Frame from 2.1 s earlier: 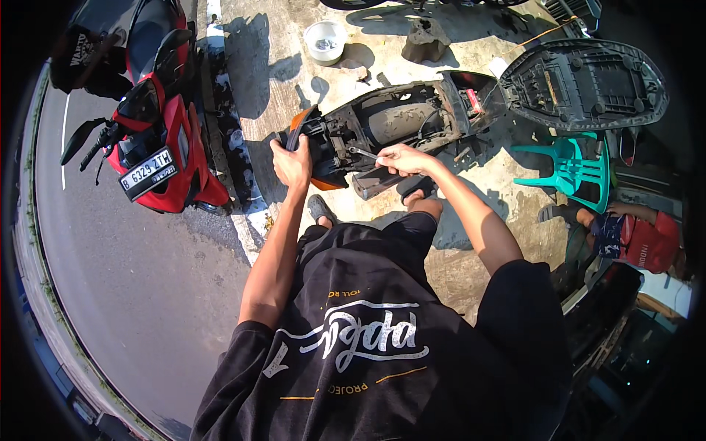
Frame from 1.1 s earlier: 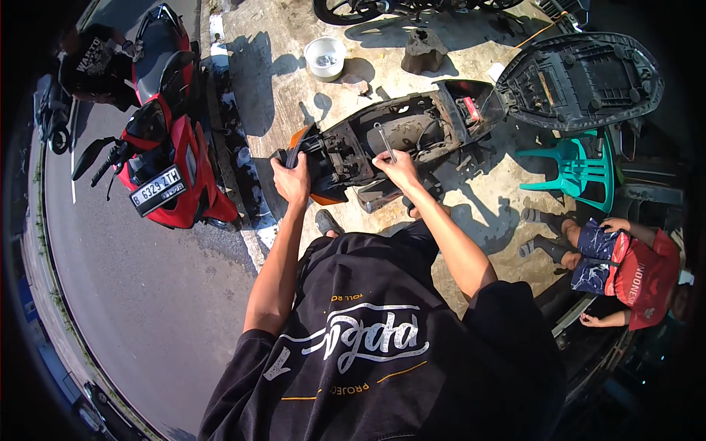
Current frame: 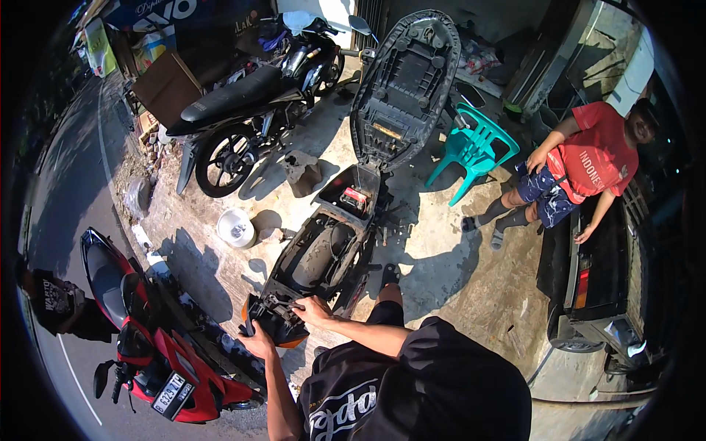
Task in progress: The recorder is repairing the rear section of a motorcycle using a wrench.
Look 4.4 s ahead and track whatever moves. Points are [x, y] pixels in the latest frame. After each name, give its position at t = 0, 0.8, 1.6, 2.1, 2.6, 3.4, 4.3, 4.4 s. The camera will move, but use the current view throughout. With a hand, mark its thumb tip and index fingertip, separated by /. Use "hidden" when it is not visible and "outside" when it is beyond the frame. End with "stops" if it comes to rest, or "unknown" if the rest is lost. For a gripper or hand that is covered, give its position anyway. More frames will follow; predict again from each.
metal ring wrench: [291, 305] [296, 310] [303, 294] [311, 291] [336, 298] [348, 357] [261, 317] [264, 315]
roll of black tape: [249, 329] [253, 329] [255, 327] [253, 328] [272, 377] [218, 339] [249, 267] [250, 262]
left hand: [254, 321]/[242, 331] [259, 320]/[248, 332] [260, 317]/[252, 330] [262, 318]/[257, 330] [274, 371]/[275, 375] [226, 344]/[226, 347] [252, 273]/[250, 273] [252, 268]/[251, 268]
right hand: [294, 311]/[297, 307] [297, 311]/[299, 304] [303, 307]/[300, 301] [310, 303]/[305, 297] [333, 301]/[333, 303] [353, 365]/[350, 366] [259, 319]/[254, 314] [259, 315]/[255, 310]

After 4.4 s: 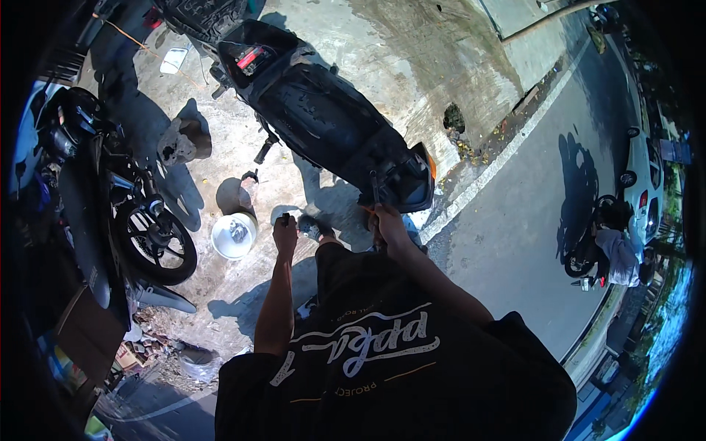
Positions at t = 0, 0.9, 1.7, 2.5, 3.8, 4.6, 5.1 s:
metal ring wrench: [377, 198] [349, 200] [442, 199] hidden hidden [417, 203] [377, 217]
roll of black tape: [286, 218] [319, 164] [345, 161] hidden hidden hidden hidden
left hand: [293, 216]/[292, 219] [331, 163]/[323, 162] [361, 176]/[366, 172] [358, 161]/[359, 155] [354, 167]/[356, 162] [349, 159]/[348, 152] [355, 138]/[348, 130]
right hand: [377, 205]/[368, 209] [347, 206]/[337, 213] [430, 195]/[426, 203] [413, 194]/[407, 196] [415, 193]/[409, 199] [423, 202]/[406, 202] [377, 222]/[368, 215]

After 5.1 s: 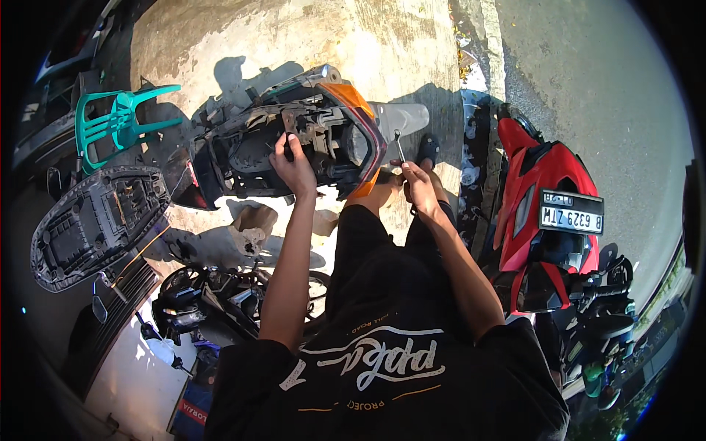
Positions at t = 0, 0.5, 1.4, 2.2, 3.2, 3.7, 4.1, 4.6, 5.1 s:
metal ring wrench: [403, 158] [386, 163] [369, 177] [358, 188] [430, 113] hidden hidden hidden hidden
right hand: [406, 164]/[394, 164] [377, 171]/[363, 158] [366, 193]/[359, 159] [341, 213]/[362, 152] [396, 186]/[411, 154] [422, 177]/[425, 159] [428, 175]/[426, 163] [416, 165]/[411, 171] [412, 175]/[425, 169]

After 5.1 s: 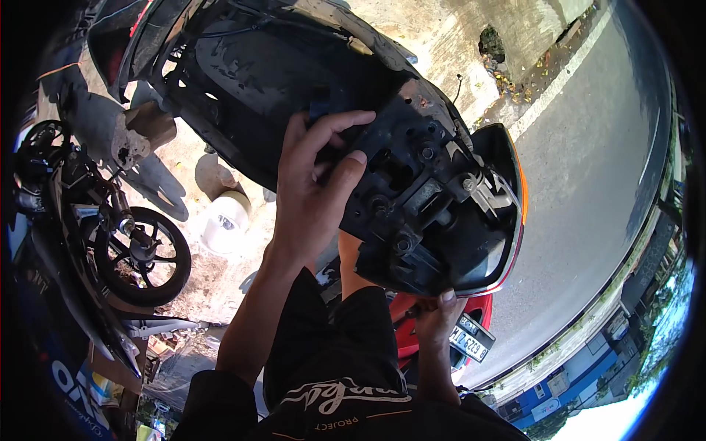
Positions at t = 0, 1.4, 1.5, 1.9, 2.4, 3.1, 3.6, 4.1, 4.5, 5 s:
metal ring wrench: hidden [481, 254] [481, 261] [515, 259] [446, 261] [441, 240] [443, 233] [444, 232] stops
roll of black tape: [318, 107] hidden hidden [265, 211] [341, 201] [370, 233] [371, 225] [376, 226] stops
left hand: [360, 161]/[370, 117] [339, 165]/[331, 91] [309, 152]/[321, 96] [297, 215]/[308, 190] [400, 227]/[392, 202] [379, 216]/[377, 205] [375, 215]/[376, 203] [379, 219]/[392, 209] [384, 218]/[397, 210] [383, 213]/[393, 202]
right hand: [450, 288]/[441, 272] [483, 262]/[471, 268] [482, 263]/[471, 265] [510, 277]/[499, 269] [461, 283]/[457, 272] [457, 252]/[462, 246] [458, 238]/[465, 241] [462, 238]/[471, 243] stops

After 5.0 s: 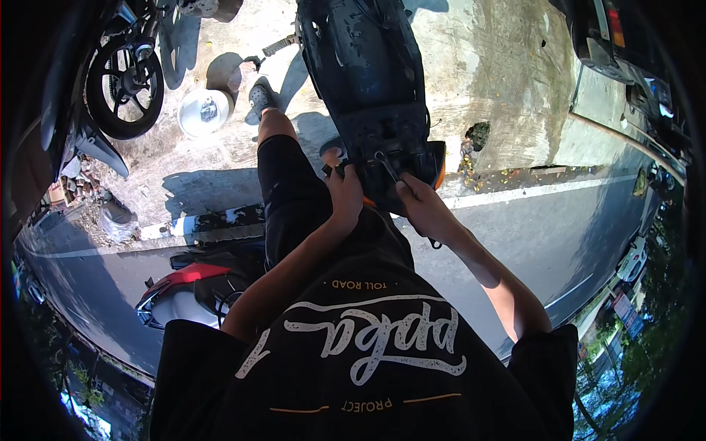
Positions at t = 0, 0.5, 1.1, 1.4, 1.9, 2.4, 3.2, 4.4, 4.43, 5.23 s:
metal ring wrench: [394, 175] [392, 177] [390, 180] [381, 182] [371, 183] [377, 182] [437, 138] [374, 116] [373, 116] [392, 117]
roll of black tape: [340, 170] [339, 172] [337, 176] [336, 173] [330, 177] [328, 174] [332, 167] hidden hidden [270, 104]
left hand: [349, 164]/[355, 165] [347, 159]/[360, 164] [344, 164]/[356, 171] [343, 163]/[355, 170] [336, 166]/[348, 171] [334, 160]/[348, 164] [340, 156]/[350, 159] [349, 159]/[351, 165] [348, 158]/[350, 164] [302, 105]/[300, 102]
right hand: [400, 182]/[401, 192] [398, 183]/[401, 193] [396, 188]/[400, 198] [383, 190]/[381, 205] [374, 192]/[368, 208] [386, 187]/[381, 205] [444, 141]/[446, 144] [382, 139]/[386, 130] [381, 138]/[386, 128] [398, 129]/[386, 134]

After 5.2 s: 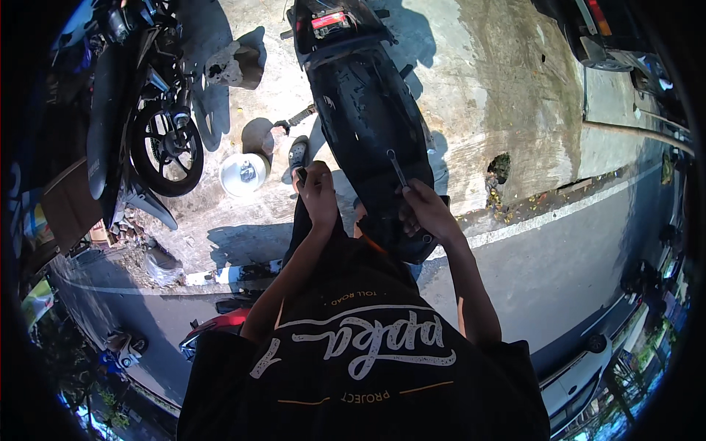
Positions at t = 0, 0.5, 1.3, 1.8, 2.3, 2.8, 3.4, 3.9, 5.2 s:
metal ring wrench: [402, 179] [361, 221] [359, 205] [356, 202] [364, 185] [343, 189] [358, 203] [371, 177] [370, 176]
roll of black tape: [301, 174] [366, 141] [450, 152] [450, 156] stops
left hand: [328, 174]/[326, 171] [362, 170]/[371, 162] [438, 174]/[443, 170] stops
right hand: [407, 189]/[399, 194] [360, 228]/[355, 229] [354, 211]/[339, 211] [349, 202]/[334, 196] [358, 181]/[352, 167] [337, 187]/[323, 178] [352, 206]/[334, 208] [370, 172]/[366, 156] [368, 168]/[364, 154]

